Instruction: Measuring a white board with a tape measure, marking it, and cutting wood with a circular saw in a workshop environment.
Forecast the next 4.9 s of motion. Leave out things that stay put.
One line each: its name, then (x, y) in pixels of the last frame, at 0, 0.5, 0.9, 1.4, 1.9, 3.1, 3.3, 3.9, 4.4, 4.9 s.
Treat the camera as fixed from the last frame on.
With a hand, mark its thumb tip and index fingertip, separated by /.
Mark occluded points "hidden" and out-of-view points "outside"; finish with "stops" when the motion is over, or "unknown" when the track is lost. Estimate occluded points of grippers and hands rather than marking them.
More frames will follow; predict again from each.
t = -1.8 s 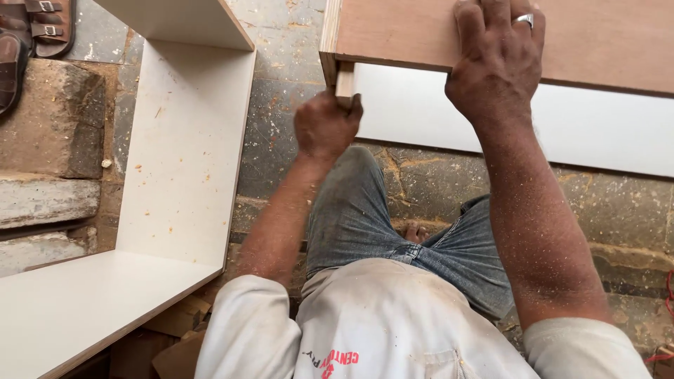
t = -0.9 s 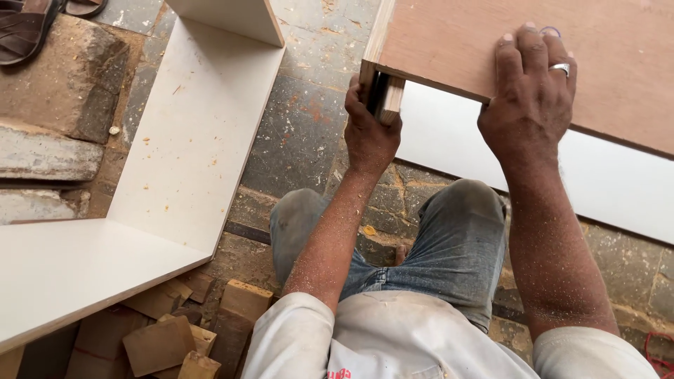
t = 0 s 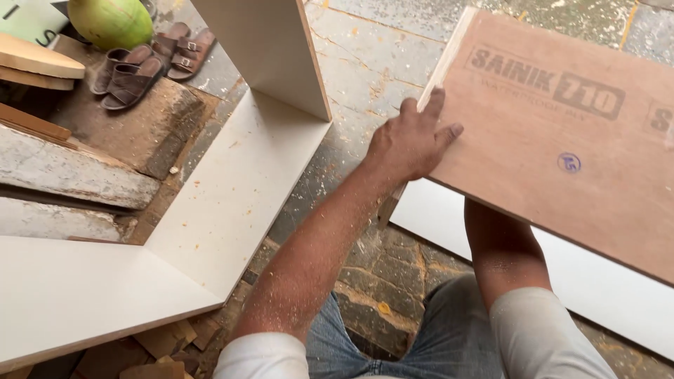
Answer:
white laminated plywood board: (390, 205) (399, 202) (407, 200) (403, 236) (400, 219) (418, 216) (404, 233) (407, 253) (384, 312) (507, 327)
left hand: (457, 126)/(433, 90) (450, 121)/(430, 85) (457, 115)/(434, 78) (455, 113)/(430, 76) (463, 135)/(422, 79) (409, 278)/(385, 234) (407, 346)/(377, 271) (386, 323)/(376, 282) (343, 370)/(333, 345) (312, 285)/(316, 248)
right hand: (472, 108)/(456, 91) (472, 124)/(449, 103) (449, 133)/(433, 117) (415, 142)/(404, 132) (421, 169)/(414, 158) (440, 175)/(440, 180) (447, 173)/(441, 165) (457, 165)/(442, 158) (482, 252)/(454, 241) outside

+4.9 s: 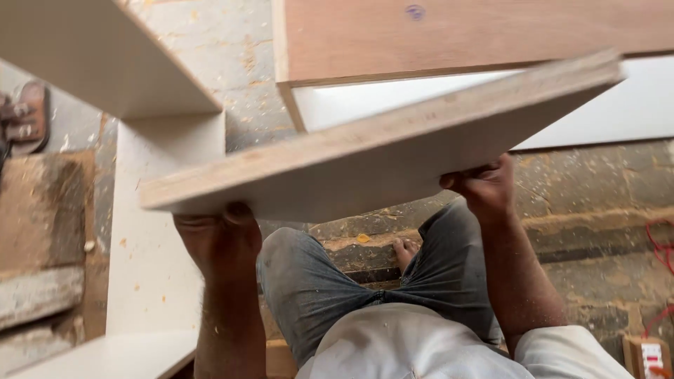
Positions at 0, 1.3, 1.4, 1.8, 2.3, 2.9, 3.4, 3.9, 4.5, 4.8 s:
white laminated plywood board: (379, 147) (486, 38) (478, 39) outside stops
left hand: (225, 195)/(216, 173) (341, 237)/(323, 210) (348, 231)/(332, 202) (410, 224)/(408, 197) (485, 280)/(494, 257) (500, 303)/(507, 280) unknown
right hand: (449, 168)/(450, 162) (532, 71)/(531, 63) (524, 76)/(520, 65) (527, 158)/(571, 125) outside outside outside outside outside outside

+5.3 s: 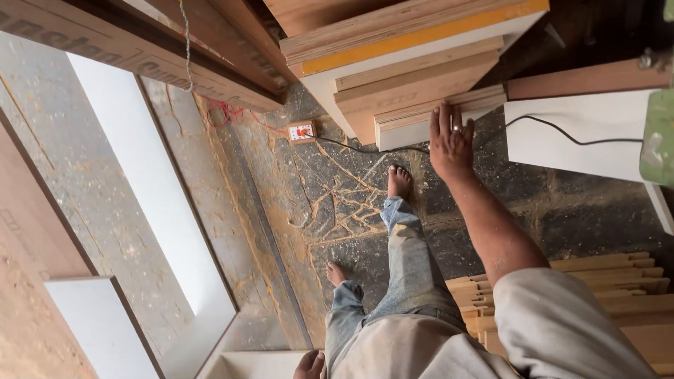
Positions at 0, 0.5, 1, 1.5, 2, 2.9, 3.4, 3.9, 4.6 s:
white laminated plywood board: (432, 124) (440, 172) (510, 302) outside outside outside outside outside outside
left hand: (323, 349)/(316, 346) (325, 345)/(321, 340) (328, 309)/(351, 281) outside outside outside outside outside outside
right hand: (434, 141)/(437, 108) (438, 185)/(439, 181) outside outside outside outside outside outside outside

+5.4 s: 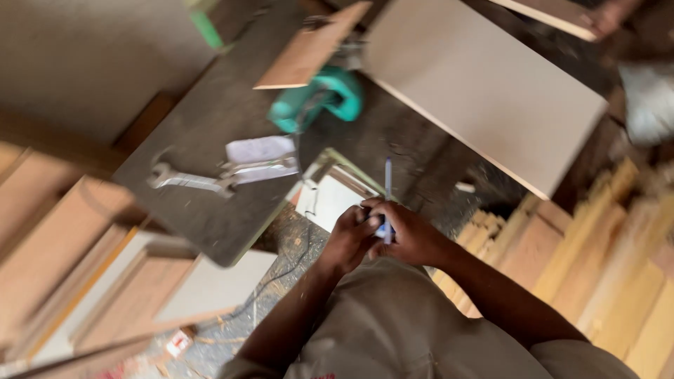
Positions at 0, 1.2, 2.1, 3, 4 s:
blue and white tape measure with green blade: (379, 226) (560, 191) (567, 194) (599, 189) (588, 186)
pale blue ballpoint pen: (388, 198) (581, 167) (581, 174) (565, 198) (553, 202)
left hand: (373, 217)/(368, 217) (448, 129)/(438, 103) (449, 132)/(442, 111) stops
right hand: (369, 250)/(369, 210) (557, 187)/(557, 178) (557, 194)/(569, 185) (573, 173)/(574, 169) (551, 181)/(549, 176)

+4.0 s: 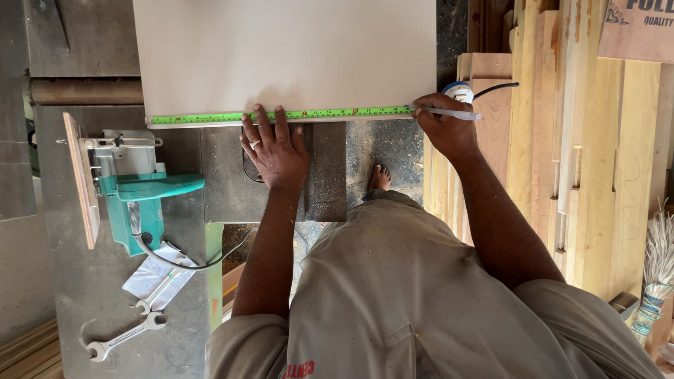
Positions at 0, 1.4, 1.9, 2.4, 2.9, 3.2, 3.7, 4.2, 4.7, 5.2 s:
blue and white tape measure with green blade: (458, 94) (461, 96) (443, 112) (440, 14) outside outside outside outside outside outside
pale blue ballpoint pen: (447, 113) (427, 96) (444, 124) (445, 24) outside outside outside outside outside outside
left hand: (296, 127)/(278, 108) (295, 127)/(278, 107) (302, 129)/(278, 105) (284, 29)/(249, 9) outside outside outside outside outside outside
right hand: (420, 112)/(417, 105) (429, 118)/(422, 110) (438, 116)/(439, 108) (434, 17)/(433, 12) outside outside outside outside outside outside

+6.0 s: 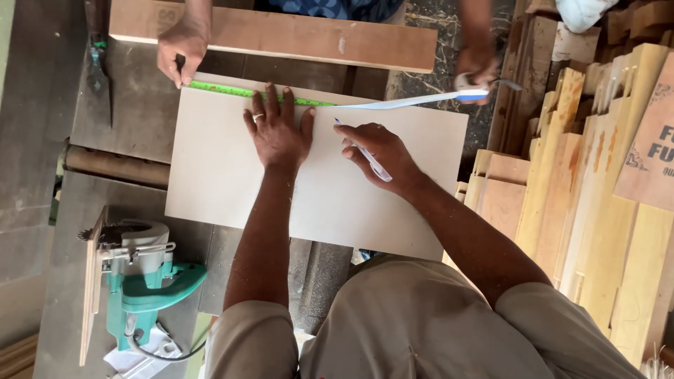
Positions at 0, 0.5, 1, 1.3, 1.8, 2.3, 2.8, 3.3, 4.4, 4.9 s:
blue and white tape measure with green blade: (471, 92) (484, 126) (510, 117) (510, 117) (510, 117) (510, 117) (512, 116) (503, 117) outside outside
pale blue ballpoint pen: (364, 153) (389, 153) (481, 139) (486, 131) (486, 126) (485, 123) (466, 133) (488, 132) (241, 348) outside
left hand: (310, 110)/(285, 89) (311, 110)/(285, 88) (312, 111)/(285, 90) (313, 112)/(290, 90) (313, 111)/(291, 90) (314, 111)/(291, 91) (313, 111)/(291, 90) (313, 112)/(294, 90) outside outside
right hand: (344, 154)/(337, 128) (362, 145)/(360, 112) (457, 125)/(456, 118) (457, 122)/(455, 115) (458, 121)/(454, 117) (457, 119)/(453, 113) (467, 125)/(461, 111) (493, 124)/(492, 121) (244, 365)/(244, 361) outside

